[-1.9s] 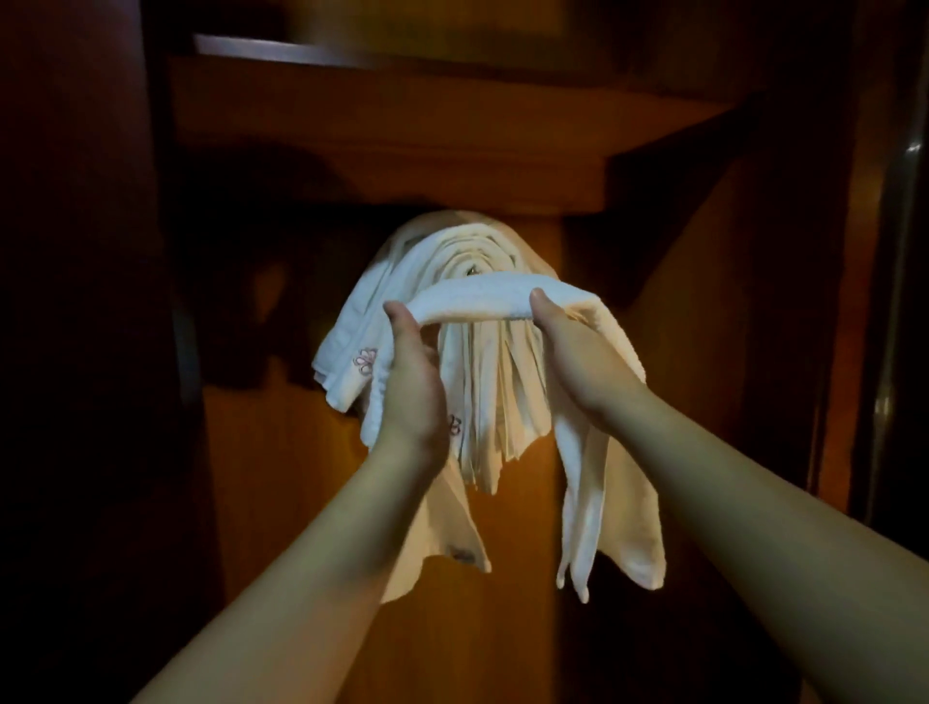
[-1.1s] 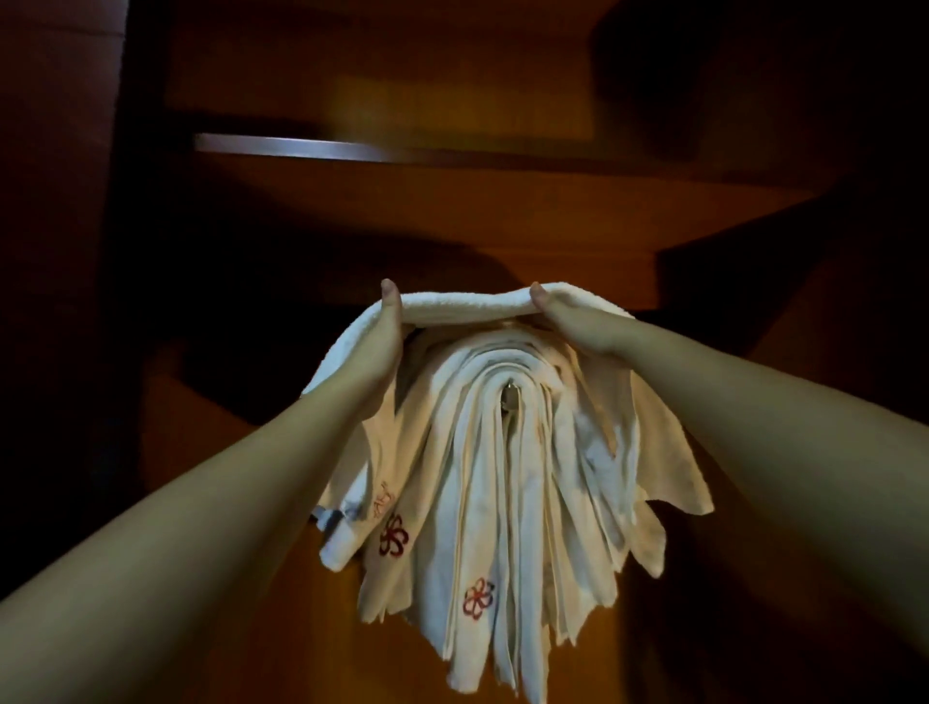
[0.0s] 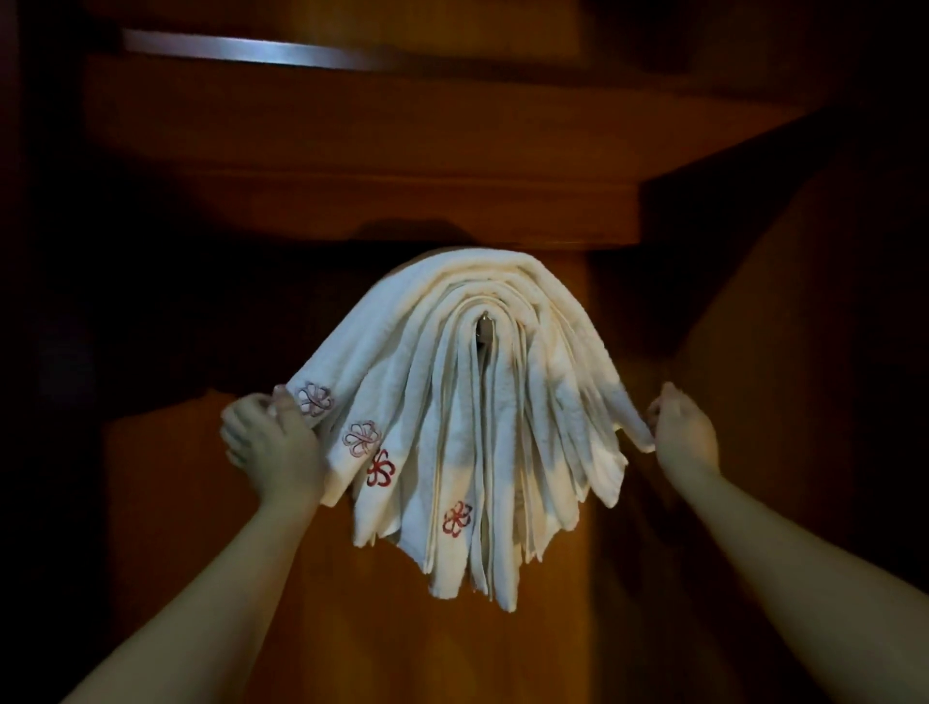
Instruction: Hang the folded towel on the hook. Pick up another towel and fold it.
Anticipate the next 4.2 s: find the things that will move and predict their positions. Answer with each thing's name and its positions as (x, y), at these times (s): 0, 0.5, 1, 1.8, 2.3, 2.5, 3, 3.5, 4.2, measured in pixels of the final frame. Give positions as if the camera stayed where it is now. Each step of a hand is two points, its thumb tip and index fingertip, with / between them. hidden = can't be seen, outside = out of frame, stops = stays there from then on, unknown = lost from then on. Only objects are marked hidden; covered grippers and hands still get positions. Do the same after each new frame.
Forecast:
left hand: (276, 391)/(276, 408) (366, 428)/(404, 456) (367, 520)/(386, 537) outside unknown
right hand: (669, 386)/(646, 411) (575, 420)/(543, 449) (621, 515)/(604, 537) unknown

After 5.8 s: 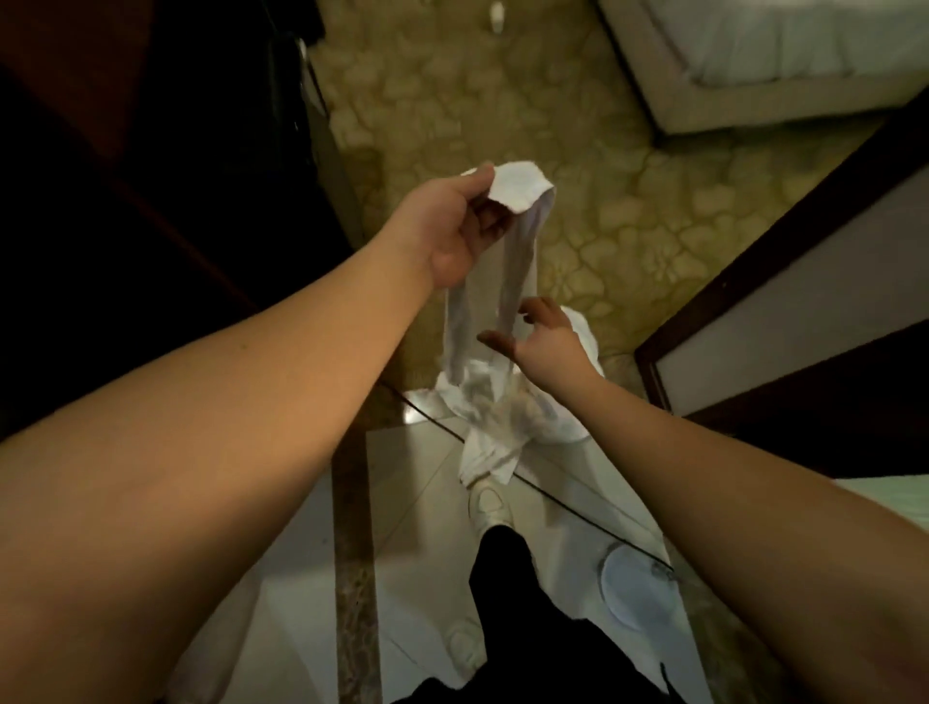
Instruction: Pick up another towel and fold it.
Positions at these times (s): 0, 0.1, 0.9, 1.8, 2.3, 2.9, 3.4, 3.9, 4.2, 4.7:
white towel with red flower embroidery: (493, 283) (489, 273) (585, 659) hidden hidden hidden hidden hidden hidden hidden
left hand: (490, 178)/(510, 184) (507, 94)/(537, 102) unknown
right hand: (476, 331)/(508, 307) (479, 306)/(510, 285) outside unknown

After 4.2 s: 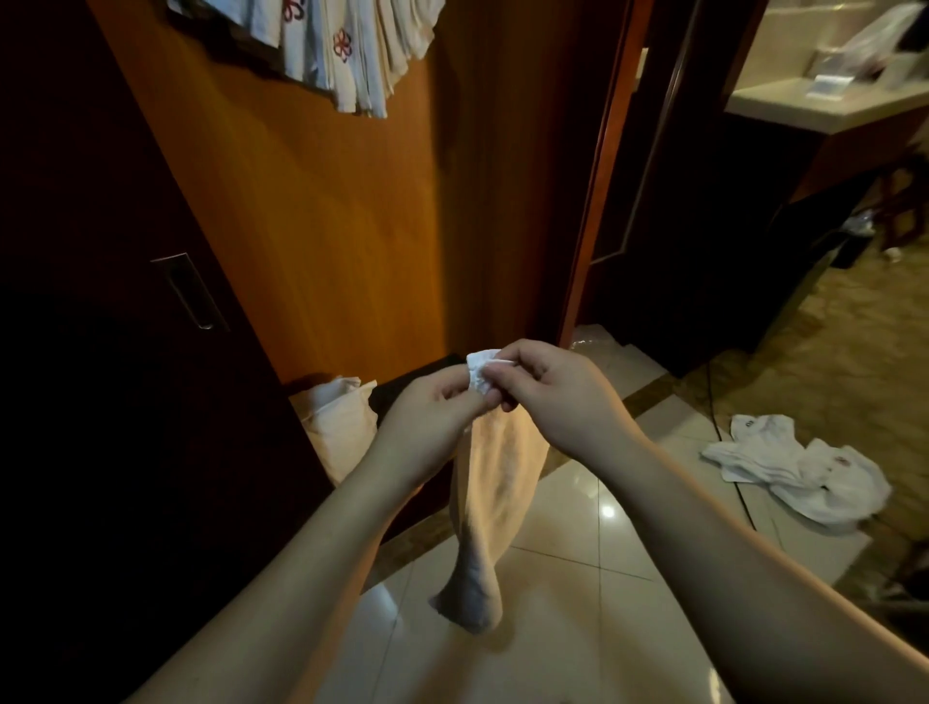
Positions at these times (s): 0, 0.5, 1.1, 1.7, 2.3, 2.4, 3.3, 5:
white towel with red flower embroidery: (493, 486) (488, 514) (466, 489) (428, 432) (520, 419) (536, 417) (550, 396) (574, 409)
left hand: (501, 384)/(517, 381) (501, 386)/(515, 398) (424, 356)/(450, 361) (356, 333)/(379, 326) (398, 289)/(422, 279) (414, 285)/(437, 274) (453, 313)/(478, 308) (561, 374)/(573, 363)
right hand: (481, 359)/(477, 375) (488, 359)/(484, 377) (523, 455)/(540, 458) (544, 354)/(558, 350) (625, 282)/(615, 264) (632, 269)/(631, 256) (621, 292)/(596, 305) (575, 367)/(545, 355)

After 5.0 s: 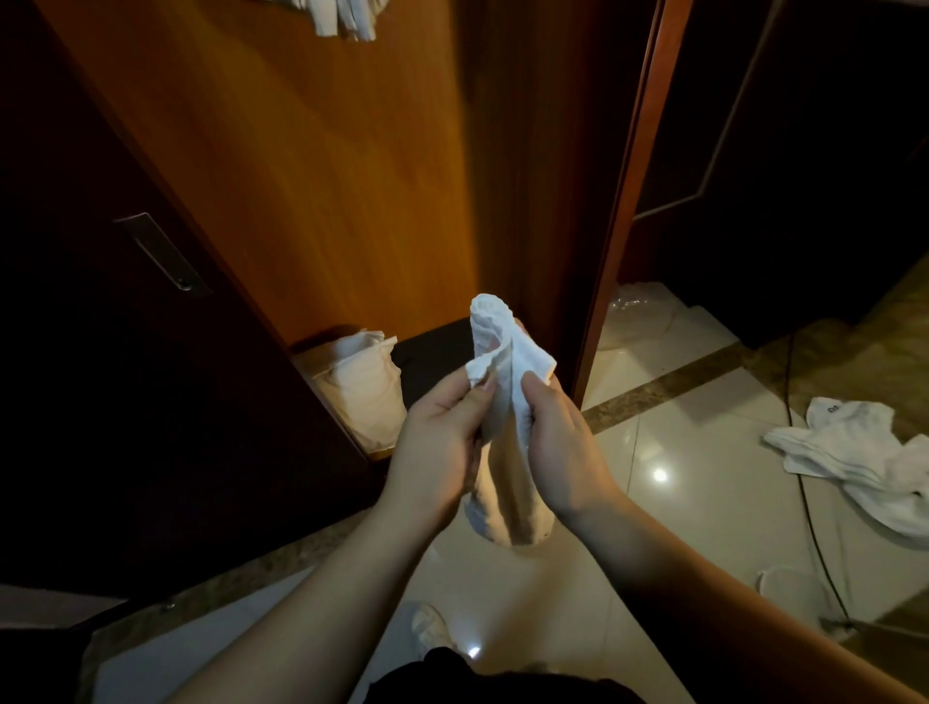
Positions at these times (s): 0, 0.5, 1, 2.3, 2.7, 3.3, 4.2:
white towel with red flower embroidery: (508, 428) (511, 437) (515, 446) (484, 271) (483, 216) (474, 240) (486, 247)

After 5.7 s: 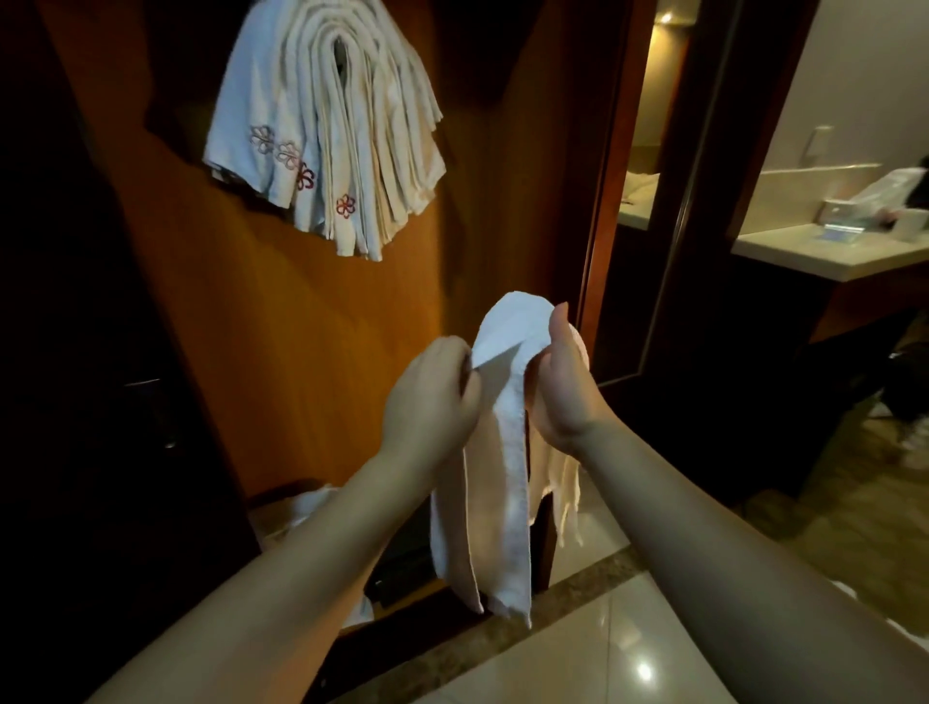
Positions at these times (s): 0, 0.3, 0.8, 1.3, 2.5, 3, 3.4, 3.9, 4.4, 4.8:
white towel with red flower embroidery: (511, 341) (495, 345) (498, 351) (506, 349) (520, 330) (490, 288) (528, 284) (524, 289) (544, 258) (535, 288)
left hand: (477, 364)/(472, 373) (523, 416)/(519, 423) (483, 422)/(472, 411) (450, 396)/(440, 392) (382, 383)/(377, 371) (388, 360)/(446, 391) (405, 376)/(402, 389) (487, 454)/(442, 404) (426, 432)/(428, 418) (316, 409)/(311, 408)
right hand: (547, 308)/(504, 318) (528, 317)/(503, 331) (517, 329)/(474, 348) (482, 354)/(477, 413) (543, 305)/(538, 321) (498, 259)/(481, 286) (582, 219)/(568, 247) (528, 285)/(513, 296) (554, 249)/(544, 252) (590, 263)/(593, 253)

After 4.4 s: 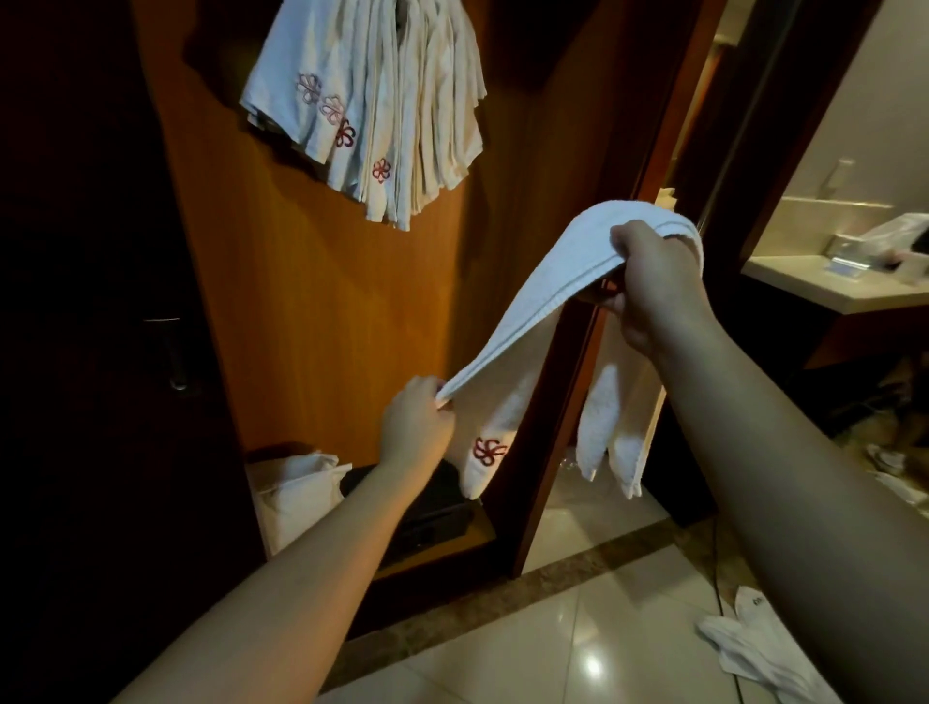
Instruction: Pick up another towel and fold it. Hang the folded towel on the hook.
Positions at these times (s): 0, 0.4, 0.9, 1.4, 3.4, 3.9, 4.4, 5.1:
white towel with red flower embroidery: (595, 244) (583, 272) (544, 314) (522, 345) outside outside outside outside
left hand: (448, 402)/(451, 389) (345, 366)/(339, 364) (314, 390)/(333, 372) (295, 420)/(294, 424) outside outside outside (250, 50)/(297, 88)
right hand: (612, 234)/(602, 236) (639, 254)/(644, 245) (638, 284)/(625, 274) (608, 323)/(582, 318) outside unknown

